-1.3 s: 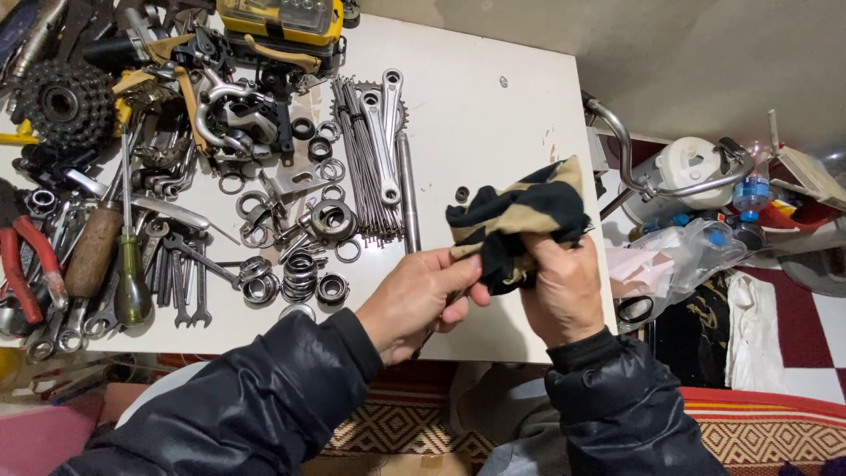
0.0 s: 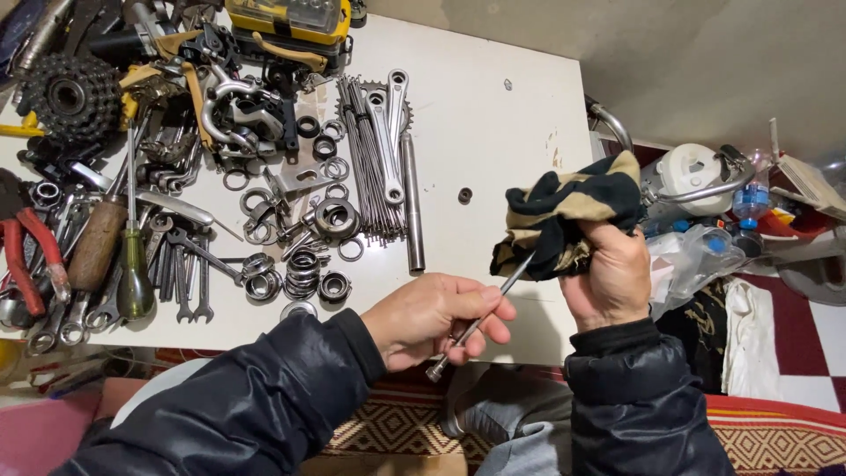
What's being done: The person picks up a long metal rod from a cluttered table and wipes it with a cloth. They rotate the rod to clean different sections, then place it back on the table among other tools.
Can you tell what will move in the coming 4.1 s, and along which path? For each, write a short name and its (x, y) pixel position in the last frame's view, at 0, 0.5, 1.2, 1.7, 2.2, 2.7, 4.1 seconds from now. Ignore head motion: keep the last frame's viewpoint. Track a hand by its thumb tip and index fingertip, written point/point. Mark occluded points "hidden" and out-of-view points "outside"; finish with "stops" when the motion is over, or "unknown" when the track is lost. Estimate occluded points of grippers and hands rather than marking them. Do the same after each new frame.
long metal rod with bolt head: (509, 283) (502, 262) (385, 159) (370, 152) (375, 142) (374, 132) (408, 177)
black and tan cloth: (568, 216) (569, 224) (494, 253) (482, 243) (480, 259) (487, 284) (541, 279)
left hand: (499, 292)/(511, 317) (488, 278)/(489, 291) (387, 142)/(393, 150) (407, 166)/(410, 170) (415, 164)/(419, 169) (414, 160)/(423, 167) (430, 193)/(435, 204)
right hand: (576, 202)/(573, 195) (568, 206)/(567, 197) (492, 241)/(479, 250) (470, 239)/(472, 230) (474, 263)/(469, 261) (479, 274)/(467, 258) (542, 269)/(544, 225)

